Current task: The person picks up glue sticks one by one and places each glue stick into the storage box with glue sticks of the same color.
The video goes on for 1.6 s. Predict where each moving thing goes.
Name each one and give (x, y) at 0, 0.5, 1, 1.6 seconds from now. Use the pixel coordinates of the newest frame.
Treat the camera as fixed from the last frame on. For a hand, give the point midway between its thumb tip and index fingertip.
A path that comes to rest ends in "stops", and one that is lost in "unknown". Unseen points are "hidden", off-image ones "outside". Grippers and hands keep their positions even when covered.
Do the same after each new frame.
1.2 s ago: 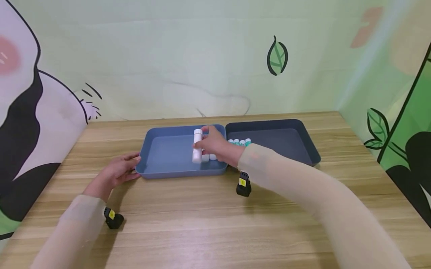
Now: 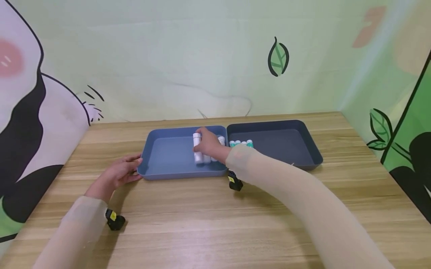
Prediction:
right hand: (194, 140) (194, 141) (194, 141) (197, 122)

